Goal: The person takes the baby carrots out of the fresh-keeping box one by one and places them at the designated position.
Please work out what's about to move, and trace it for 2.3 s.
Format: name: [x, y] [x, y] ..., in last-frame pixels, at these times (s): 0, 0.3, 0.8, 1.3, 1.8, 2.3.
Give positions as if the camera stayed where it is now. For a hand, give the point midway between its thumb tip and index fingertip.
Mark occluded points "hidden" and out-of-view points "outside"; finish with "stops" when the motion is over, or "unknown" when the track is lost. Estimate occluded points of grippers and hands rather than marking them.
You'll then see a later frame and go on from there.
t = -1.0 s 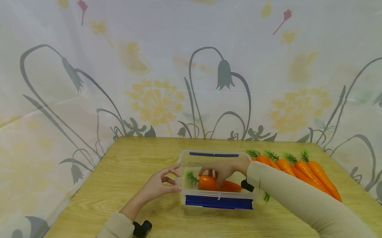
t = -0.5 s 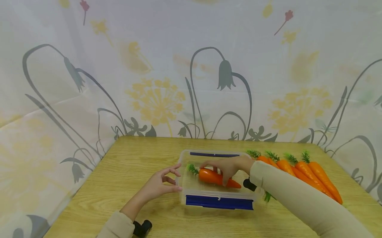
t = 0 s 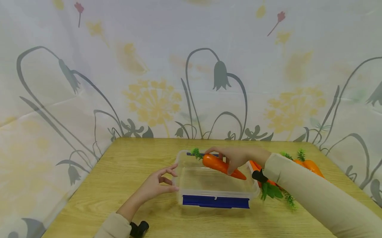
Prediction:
orange carrot with green top: [221, 166] [229, 162] [244, 157] [267, 155] [287, 160] [312, 167]
right hand: [218, 163] [226, 158] [241, 152] [263, 151] [283, 153] [305, 159]

